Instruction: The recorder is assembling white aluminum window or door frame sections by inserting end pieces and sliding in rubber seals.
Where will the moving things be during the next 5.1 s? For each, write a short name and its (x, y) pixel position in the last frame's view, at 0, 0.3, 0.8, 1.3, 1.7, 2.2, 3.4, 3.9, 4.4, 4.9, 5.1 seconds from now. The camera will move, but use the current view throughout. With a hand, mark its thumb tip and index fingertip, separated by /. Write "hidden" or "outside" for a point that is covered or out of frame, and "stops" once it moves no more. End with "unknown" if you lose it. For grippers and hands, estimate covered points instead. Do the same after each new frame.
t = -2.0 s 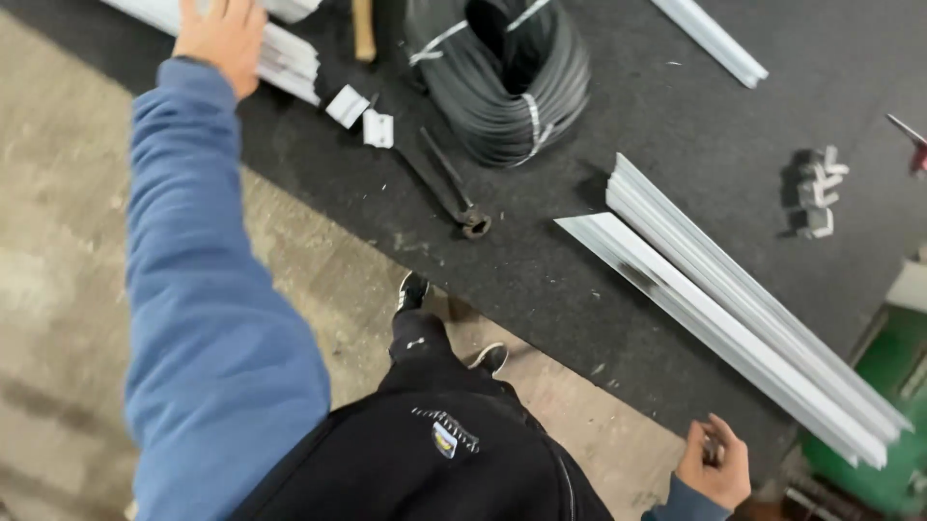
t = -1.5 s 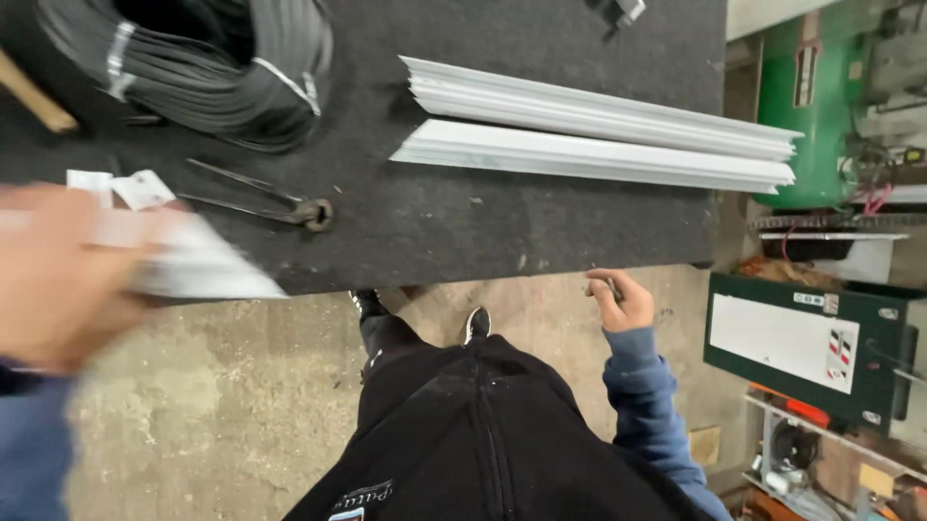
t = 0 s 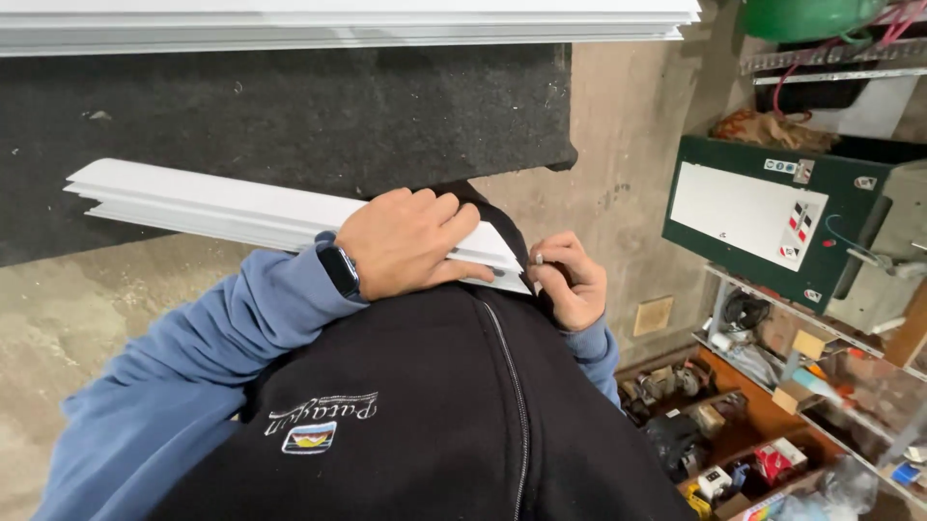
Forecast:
short white mitred aluminum profile: (297, 224) (290, 213) (281, 213) (279, 217) (285, 216) (285, 217) (243, 234) (276, 275) (279, 287) (281, 275) (278, 275)
small metal deburring blade: (537, 263) (528, 258) (514, 248) (498, 236) (514, 254) (533, 275) (544, 262) (514, 264) (517, 268) (524, 251) (519, 262)
left hand: (486, 279)/(456, 226) (488, 274)/(455, 224) (490, 276)/(450, 233) (489, 277)/(449, 232) (486, 284)/(470, 199) (483, 284)/(457, 217) (484, 272)/(445, 236) (486, 268)/(443, 248) (474, 265)/(442, 238) (474, 261)/(435, 236) (476, 253)/(434, 234)
right hand: (540, 270)/(538, 258) (536, 261)/(532, 255) (530, 252)/(526, 245) (528, 246)/(523, 236) (522, 247)/(515, 236) (551, 277)/(546, 269) (557, 272)/(559, 262) (528, 262)/(533, 256) (537, 262)/(536, 257) (535, 249)/(558, 250) (533, 261)/(568, 266)

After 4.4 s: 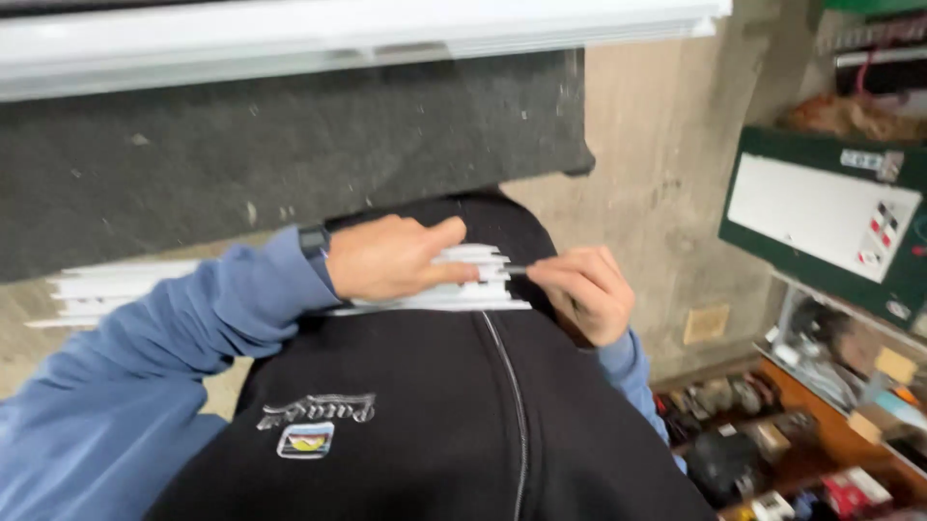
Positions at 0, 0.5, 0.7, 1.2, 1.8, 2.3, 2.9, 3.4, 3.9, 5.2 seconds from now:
short white mitred aluminum profile: (275, 287) (277, 275) (274, 275) (283, 274) (283, 283) (274, 285) (280, 287) (275, 285) (274, 275) (358, 311)
small metal deburring blade: (517, 269) (525, 251) (522, 263) (510, 256) (519, 251) (510, 256) (524, 266) (504, 260) (529, 274) (536, 256)
left hand: (469, 266)/(440, 239) (468, 261)/(434, 237) (470, 254)/(433, 235) (467, 246)/(430, 231) (460, 249)/(432, 234) (460, 251)/(425, 236) (461, 251)/(421, 235) (458, 254)/(419, 233) (466, 278)/(417, 233) (449, 204)/(468, 269)
right hand: (539, 262)/(536, 258) (538, 250)/(559, 250) (537, 263)/(573, 267) (524, 257)/(561, 270) (537, 245)/(569, 258) (519, 252)/(561, 270) (537, 263)/(578, 280) (525, 258)/(565, 270) (547, 272)/(583, 267) (553, 259)/(558, 258)

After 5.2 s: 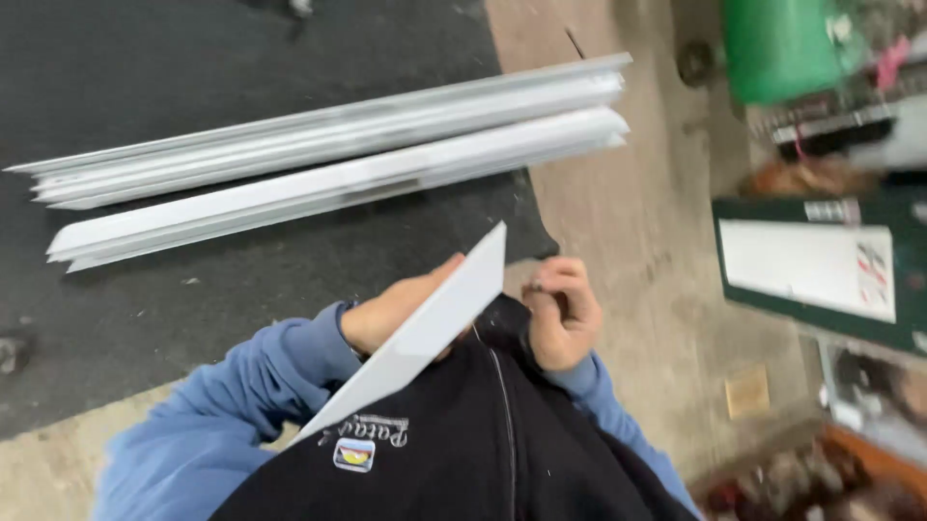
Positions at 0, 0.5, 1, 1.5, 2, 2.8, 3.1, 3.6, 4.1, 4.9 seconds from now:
short white mitred aluminum profile: (398, 355) (392, 348) (388, 345) (391, 353) (383, 364) (268, 272) (31, 298) (287, 316) (241, 302) (260, 279)
small metal deburring blade: (530, 288) (523, 277) (514, 264) (504, 248) (595, 213) (490, 282) (357, 252) (436, 233) (444, 249) hidden
left hand: (456, 260)/(479, 308) (460, 262)/(483, 319) (470, 266)/(487, 317) (469, 267)/(498, 306) (460, 272)/(501, 301) (278, 199)/(301, 162) outside (168, 362)/(179, 344) (391, 300)/(373, 264) (400, 289)/(384, 260)
right hand: (544, 289)/(546, 285) (516, 267)/(518, 268) (522, 248)/(524, 251) (527, 262)/(545, 280) (549, 206)/(583, 172) (470, 295)/(470, 279) (351, 317)/(313, 237) (435, 258)/(429, 242) (454, 269)/(429, 246) (479, 272)/(474, 268)

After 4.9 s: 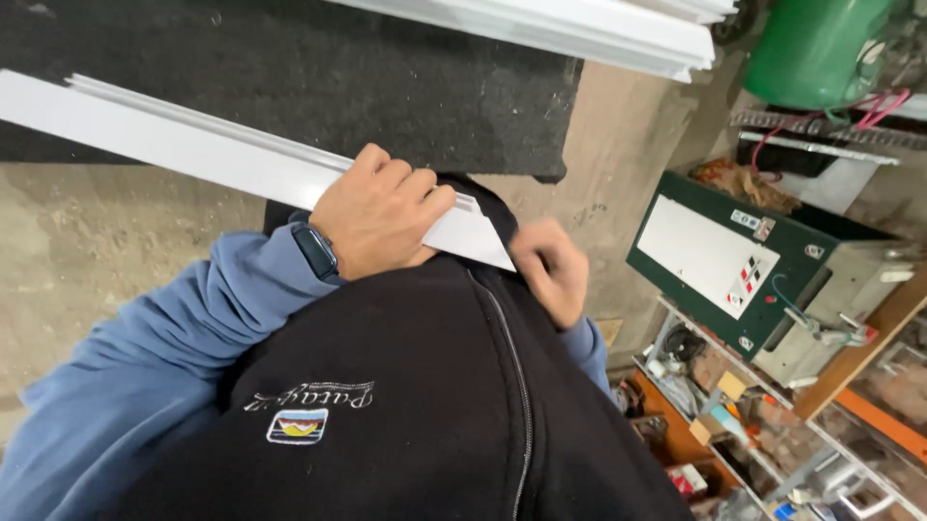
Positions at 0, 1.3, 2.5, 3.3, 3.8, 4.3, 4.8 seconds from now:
short white mitred aluminum profile: (253, 162) (250, 157) (446, 227) (365, 264) (358, 266) (327, 273) (334, 275)
small metal deburring blade: hidden (485, 177) (523, 258) (524, 245) (519, 234) (516, 244) (493, 246)
left hand: (430, 243)/(430, 204) (442, 242)/(433, 207) (444, 251)/(430, 211) (468, 256)/(437, 238) (467, 257)/(431, 245) (466, 242)/(438, 264) (466, 263)/(417, 270)
right hand: (517, 252)/(517, 248) (515, 202)/(512, 189) (530, 262)/(540, 253) (514, 247)/(535, 230) (507, 233)/(525, 221) (527, 248)/(524, 237) (519, 252)/(525, 245)

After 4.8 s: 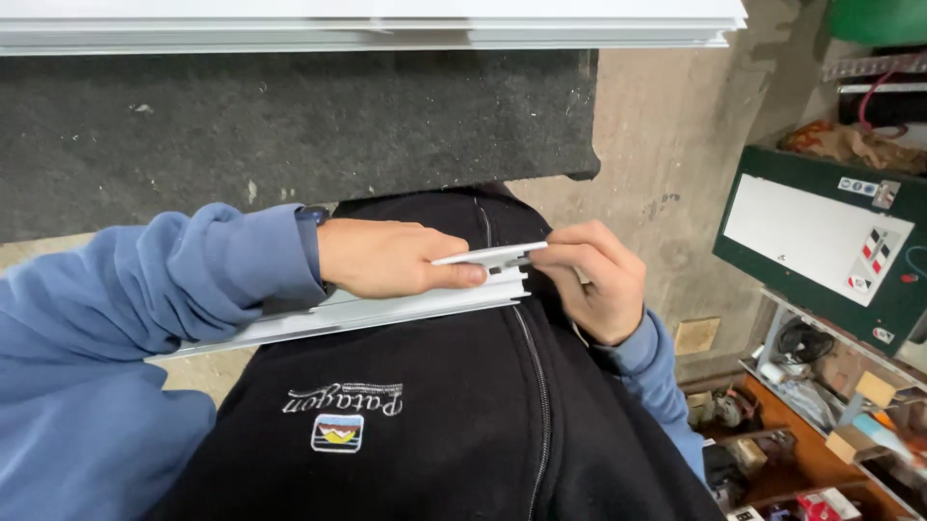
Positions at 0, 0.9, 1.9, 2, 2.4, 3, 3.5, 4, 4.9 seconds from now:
short white mitred aluminum profile: (362, 310) (360, 312) (347, 303) (342, 297) (338, 300) (384, 283) (390, 272) (383, 283) (375, 290)
small metal deburring blade: (514, 262) (523, 282) (519, 275) (513, 258) (568, 230) (542, 253) (552, 254) (566, 259) (564, 286)
left hand: (483, 283)/(443, 296) (473, 276)/(435, 289) (470, 267)/(446, 280) (468, 263)/(445, 281) (464, 253)/(448, 279) (488, 228)/(501, 264) (498, 222)/(501, 277) (504, 237)/(504, 282) (496, 255)/(502, 277)
right hand: (542, 264)/(545, 257) (540, 277)/(544, 271) (535, 270)/(536, 263) (533, 264)/(534, 258) (576, 245)/(577, 239) (553, 260)/(561, 256) (558, 258)/(571, 260) (588, 265)/(594, 254) (595, 286)/(590, 281)

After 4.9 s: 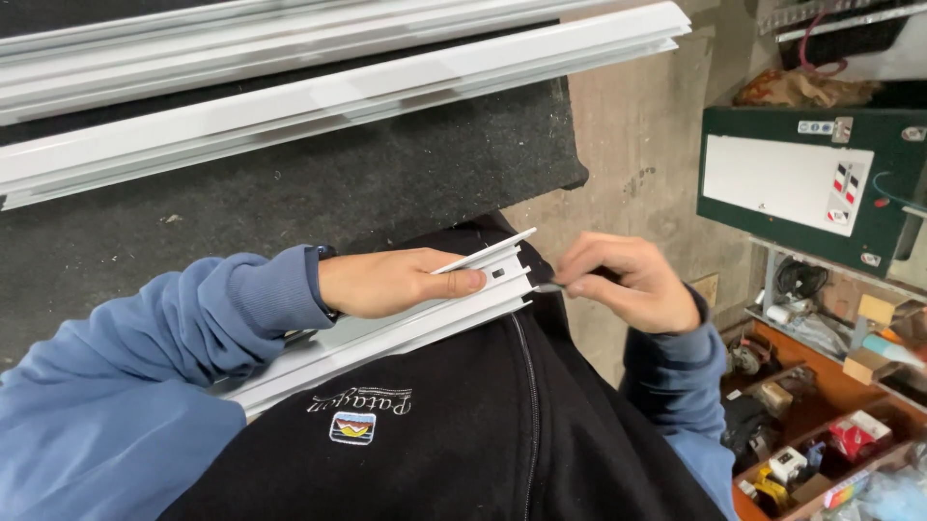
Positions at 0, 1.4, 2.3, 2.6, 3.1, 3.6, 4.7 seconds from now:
short white mitred aluminum profile: (380, 330) (399, 297) (399, 307) (398, 308) (398, 319) (100, 285) (80, 294)
small metal deburring blade: (547, 288) (536, 266) (535, 267) (573, 276) (606, 224) hidden (283, 252)
left hand: (478, 276)/(491, 291) (479, 205)/(504, 272) (486, 218)/(511, 282) (485, 216)/(503, 284) (487, 225)/(505, 287) (117, 144)/(283, 191) outside
right hand: (574, 282)/(568, 278) (542, 263)/(546, 261) (550, 247)/(554, 253) (548, 246)/(586, 265) (556, 224)/(598, 205) (384, 303)/(360, 259) (286, 267)/(285, 266)

